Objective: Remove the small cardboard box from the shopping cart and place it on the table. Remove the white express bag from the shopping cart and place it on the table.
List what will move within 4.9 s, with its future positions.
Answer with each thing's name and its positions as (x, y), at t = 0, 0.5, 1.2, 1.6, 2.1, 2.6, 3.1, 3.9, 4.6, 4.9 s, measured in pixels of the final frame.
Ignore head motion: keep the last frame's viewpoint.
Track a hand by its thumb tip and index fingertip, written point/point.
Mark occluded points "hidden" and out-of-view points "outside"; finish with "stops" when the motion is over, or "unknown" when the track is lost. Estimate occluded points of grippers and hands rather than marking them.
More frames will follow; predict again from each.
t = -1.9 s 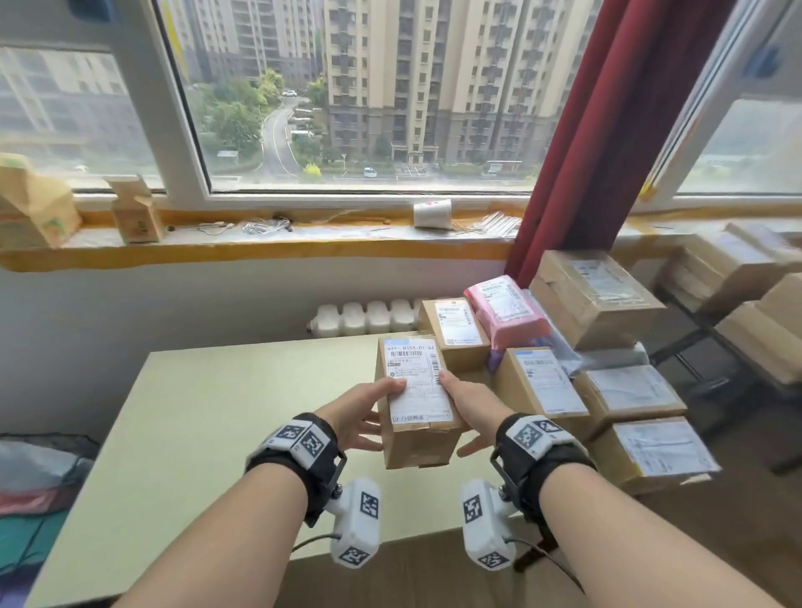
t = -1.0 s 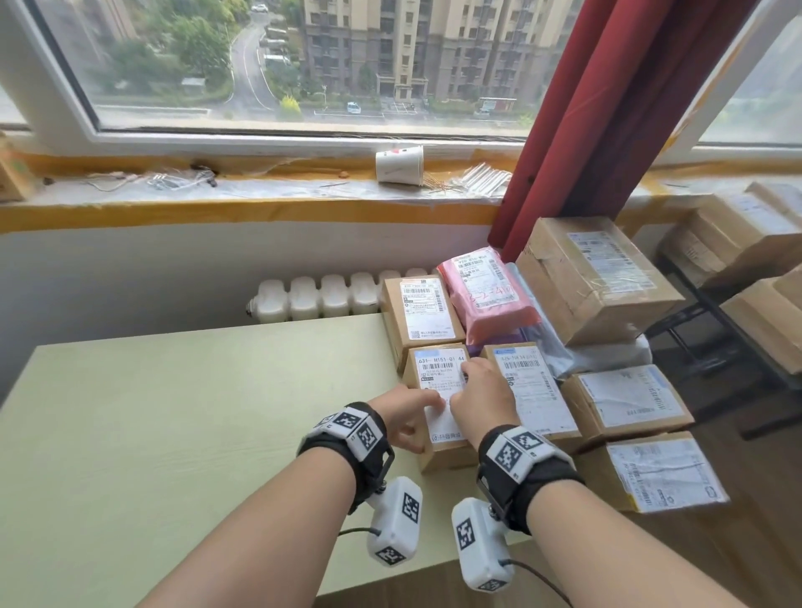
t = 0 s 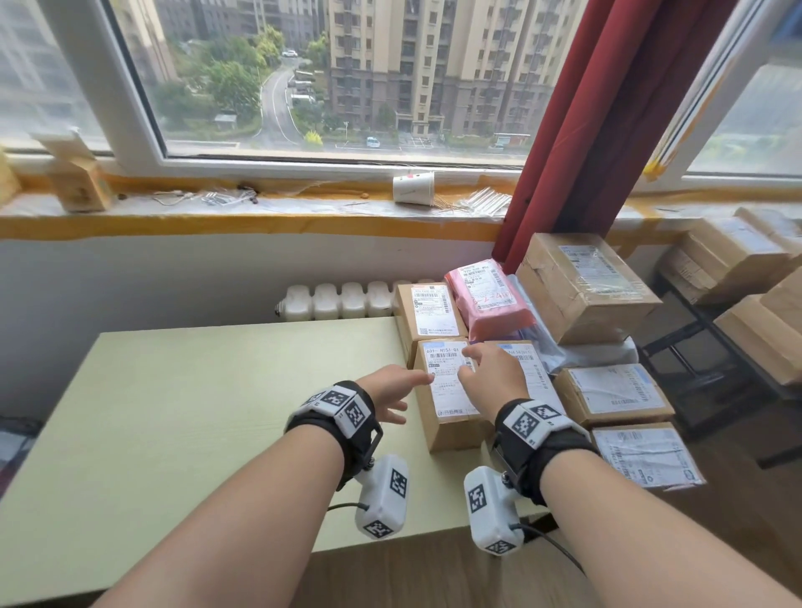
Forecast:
left hand: (433, 378)/(419, 378) (340, 397)/(350, 395) outside outside outside outside outside outside outside outside
right hand: (465, 363)/(464, 345) (402, 365)/(396, 355) (66, 438)/(55, 448) outside outside outside outside outside outside outside

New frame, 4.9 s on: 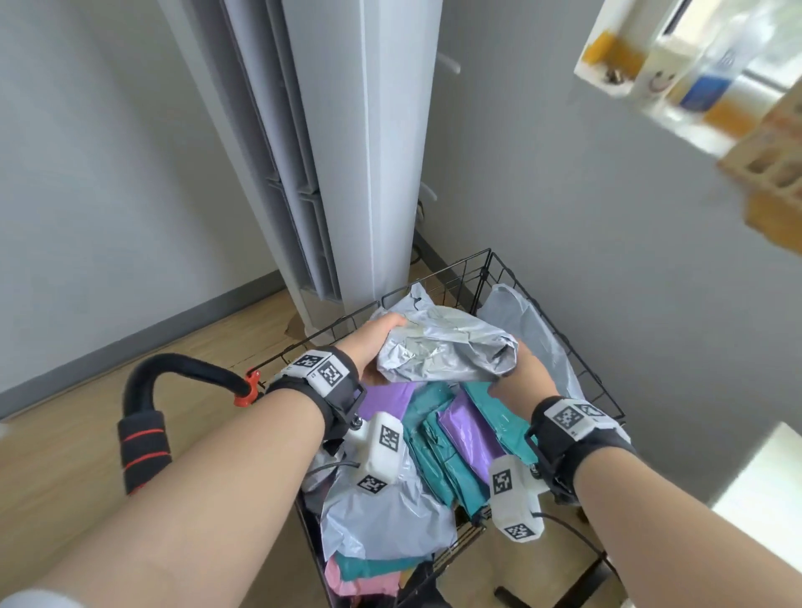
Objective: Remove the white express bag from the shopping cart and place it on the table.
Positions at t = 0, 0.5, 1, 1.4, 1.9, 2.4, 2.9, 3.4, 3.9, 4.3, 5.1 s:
white express bag: (445, 347) (444, 352) (476, 345) (498, 373) (593, 339) outside outside hidden outside outside outside
left hand: (416, 325)/(416, 348) (398, 318)/(384, 367) (375, 344)/(376, 282) (484, 401)/(486, 321) (540, 295)/(525, 304) outside unknown
right hand: (494, 372)/(490, 343) (482, 412)/(486, 363) (518, 411)/(525, 343) (527, 422)/(540, 345) (725, 395)/(706, 403) outside unknown

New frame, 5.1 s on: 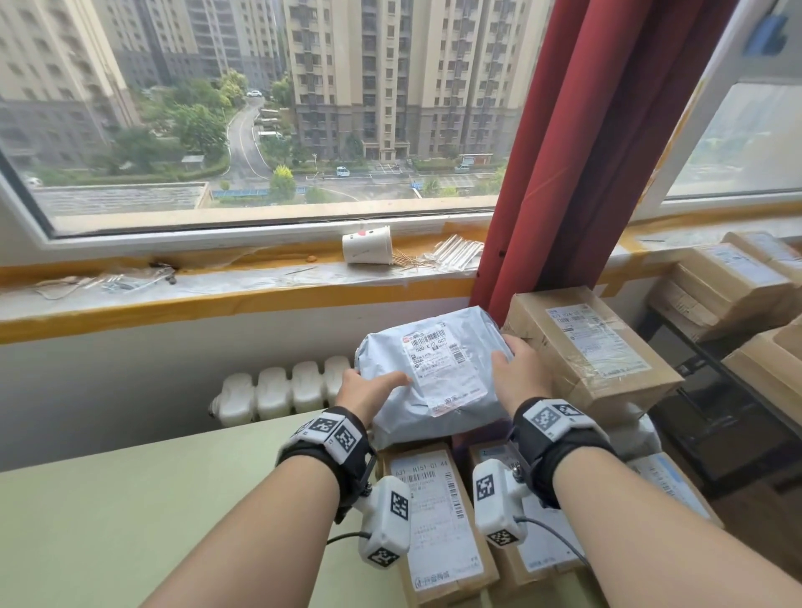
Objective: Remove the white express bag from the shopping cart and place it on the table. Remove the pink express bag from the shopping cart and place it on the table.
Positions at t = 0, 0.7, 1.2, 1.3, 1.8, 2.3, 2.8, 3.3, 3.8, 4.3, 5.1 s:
left hand: (415, 374)/(373, 375) (370, 362)/(328, 365) (227, 376)/(204, 382) (178, 392)/(167, 396) outside unknown
right hand: (500, 349)/(494, 337) (498, 334)/(499, 320) (360, 326)/(361, 323) (313, 331)/(315, 328) outside outside outside outside outside outside outside

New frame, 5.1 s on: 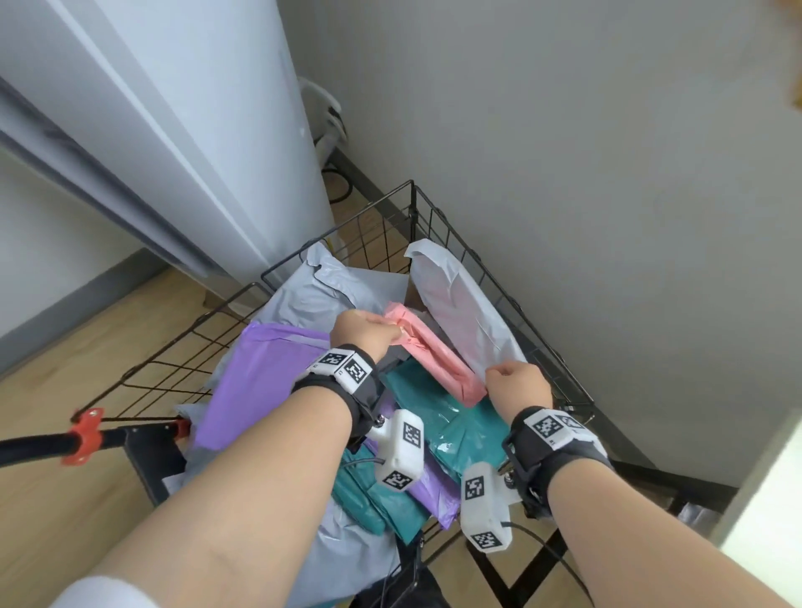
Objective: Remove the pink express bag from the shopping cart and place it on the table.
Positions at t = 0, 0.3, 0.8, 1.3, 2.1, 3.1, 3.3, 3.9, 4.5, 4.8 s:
pink express bag: (435, 353) (394, 332) (385, 393) outside hidden hidden outside outside outside outside
left hand: (409, 333)/(398, 330) (340, 330)/(345, 302) (278, 300)/(280, 321) (400, 570)/(414, 411) outside outside outside outside outside outside
right hand: (497, 376)/(485, 384) (421, 366)/(452, 349) (440, 413)/(471, 370) (542, 583)/(534, 485) unknown

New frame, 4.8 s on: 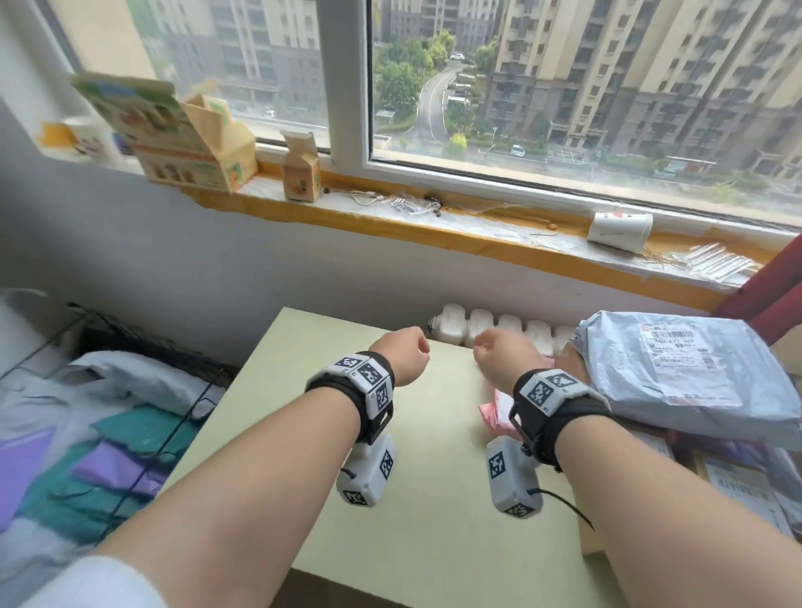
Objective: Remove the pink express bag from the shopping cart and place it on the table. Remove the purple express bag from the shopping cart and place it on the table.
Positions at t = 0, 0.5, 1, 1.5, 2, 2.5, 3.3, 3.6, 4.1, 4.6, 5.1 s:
purple express bag: (18, 474) (18, 474) (18, 474) (18, 474) (18, 474) outside outside outside outside outside outside
left hand: (423, 350)/(426, 351) (243, 352)/(250, 351) outside/(12, 418) outside outside outside (5, 511)/outside outside outside outside outside
right hand: (482, 346)/(474, 350) (309, 330)/(306, 329) (113, 368)/(119, 368) outside/(8, 401) outside (5, 448)/(10, 447) (56, 462)/(60, 463) (39, 460)/(43, 462) outside outside outside

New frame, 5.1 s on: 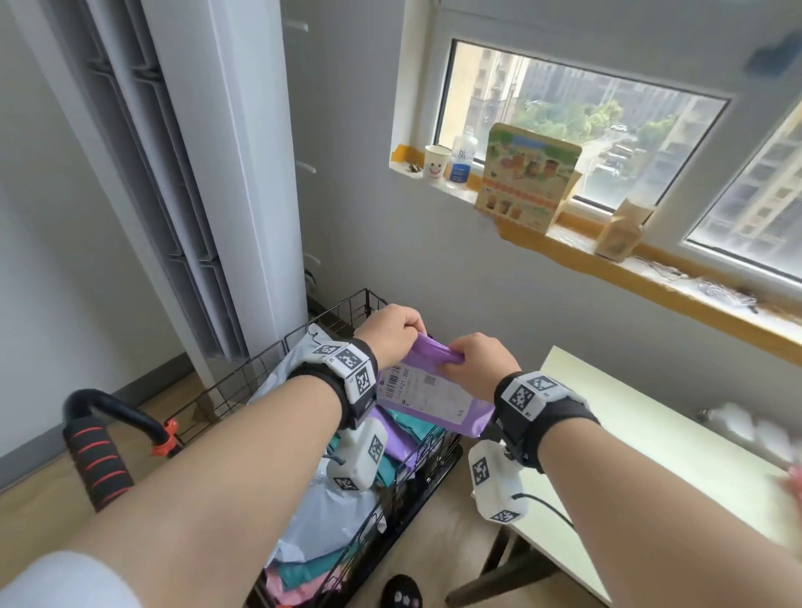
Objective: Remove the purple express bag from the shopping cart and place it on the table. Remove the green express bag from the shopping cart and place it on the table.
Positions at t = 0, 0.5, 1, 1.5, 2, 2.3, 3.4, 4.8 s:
purple express bag: (432, 389) (568, 361) (800, 438) outside outside outside outside hidden
left hand: (406, 332)/(422, 345) (513, 314)/(474, 292) (771, 442)/(771, 418) outside outside outside outside/(792, 440) (477, 364)/(462, 355)
right hand: (442, 365)/(449, 373) (625, 354)/(618, 353) outside outside outside outside outside (540, 350)/(526, 345)

